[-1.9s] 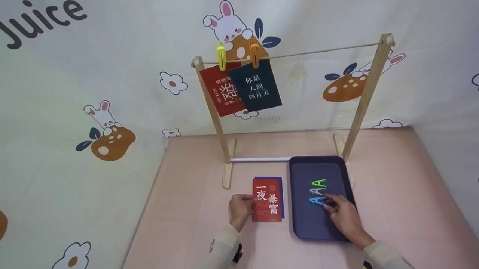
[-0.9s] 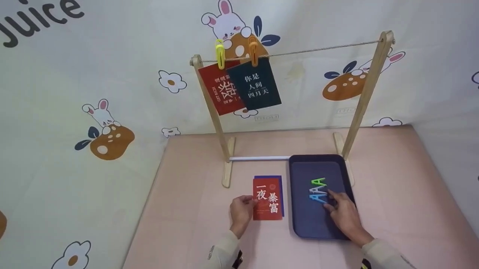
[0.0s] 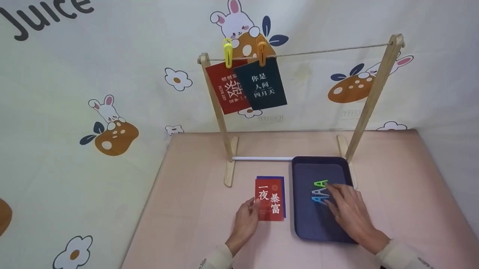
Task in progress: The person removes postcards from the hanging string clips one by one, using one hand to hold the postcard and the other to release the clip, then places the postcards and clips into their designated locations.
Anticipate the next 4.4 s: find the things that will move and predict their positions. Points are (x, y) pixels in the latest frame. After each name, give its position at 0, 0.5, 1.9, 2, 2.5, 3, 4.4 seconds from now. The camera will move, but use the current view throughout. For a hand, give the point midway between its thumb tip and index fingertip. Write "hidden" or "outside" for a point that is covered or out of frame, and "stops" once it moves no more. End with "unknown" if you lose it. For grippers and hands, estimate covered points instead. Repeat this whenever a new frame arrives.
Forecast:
left hand: (254, 200) (258, 190) (248, 114) (249, 111) (247, 94) (244, 91) (247, 99)
right hand: (322, 196) (316, 184) (268, 84) (261, 78) (249, 46) (255, 42) (257, 36)

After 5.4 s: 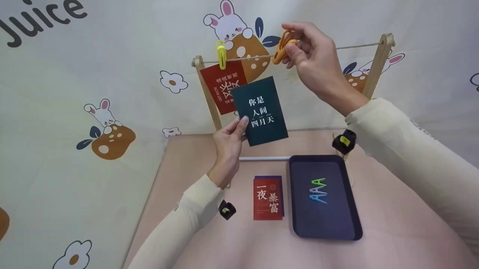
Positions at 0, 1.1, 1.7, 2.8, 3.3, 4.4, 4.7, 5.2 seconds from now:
dark green postcard: (260, 111) (267, 152) (268, 171) (267, 203) stops
orange clothespin: (284, 49) (312, 111) (314, 147) (316, 193) (318, 207) stops
left hand: (243, 118) (251, 155) (253, 175) (256, 204) (255, 204) (251, 202) stops
right hand: (281, 39) (317, 111) (318, 149) (318, 194) (321, 208) (324, 208) stops

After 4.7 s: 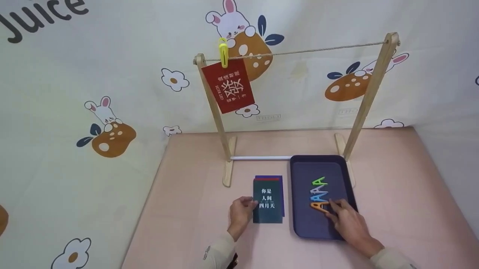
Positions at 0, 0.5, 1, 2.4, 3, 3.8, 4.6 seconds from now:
red postcard with large 發 character: (228, 86) (228, 86) (228, 86) (228, 86) (228, 86) (231, 90) (233, 96)
left hand: (251, 203) (252, 205) (251, 194) (227, 131) (216, 104) (219, 100) (217, 104)
right hand: (326, 209) (328, 206) (315, 189) (265, 125) (238, 83) (220, 47) (214, 49)

